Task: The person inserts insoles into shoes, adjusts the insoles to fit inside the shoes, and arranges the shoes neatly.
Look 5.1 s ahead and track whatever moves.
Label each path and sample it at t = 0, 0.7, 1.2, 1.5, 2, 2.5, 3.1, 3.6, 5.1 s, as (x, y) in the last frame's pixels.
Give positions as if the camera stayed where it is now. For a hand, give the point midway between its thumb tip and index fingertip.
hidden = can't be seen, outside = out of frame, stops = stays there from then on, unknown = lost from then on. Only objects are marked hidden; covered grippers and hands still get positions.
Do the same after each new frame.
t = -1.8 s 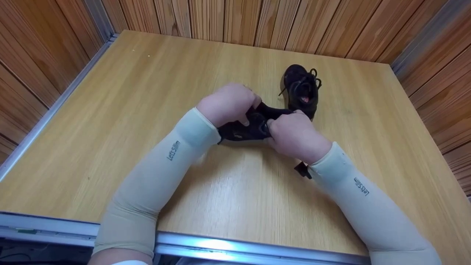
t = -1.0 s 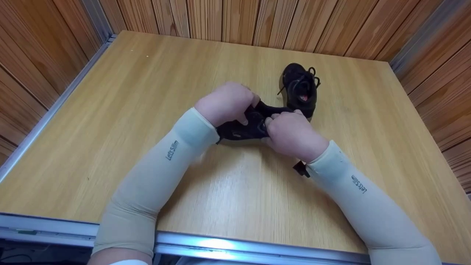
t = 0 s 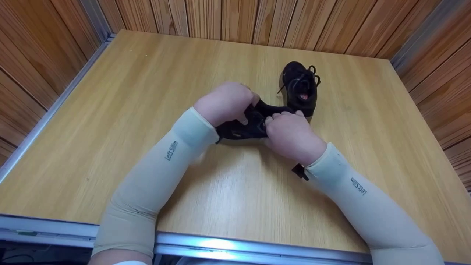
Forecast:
black lace-up shoe with tan sole: (251, 124) (252, 127) (254, 125) (255, 124) (253, 124) (247, 118) (242, 114) (240, 112) (236, 102)
left hand: (252, 117) (260, 122) (262, 130) (261, 129) (257, 128) (247, 120) (247, 114) (259, 88) (249, 89)
right hand: (273, 135) (280, 125) (294, 121) (294, 121) (294, 121) (296, 121) (294, 122) (295, 124) (294, 127)

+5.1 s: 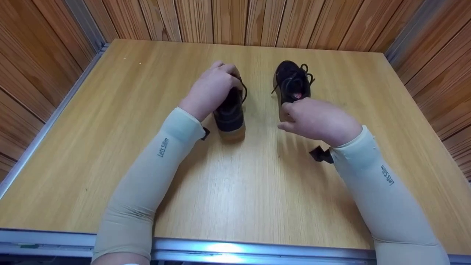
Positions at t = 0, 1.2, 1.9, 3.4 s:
black lace-up shoe with tan sole: (230, 105) (230, 99) (233, 95) (235, 96)
black lace-up shoe with tan sole: (293, 88) (293, 88) (290, 92) (272, 101)
left hand: (242, 91) (242, 125) (245, 118) (239, 75)
right hand: (288, 127) (287, 127) (295, 106) (286, 89)

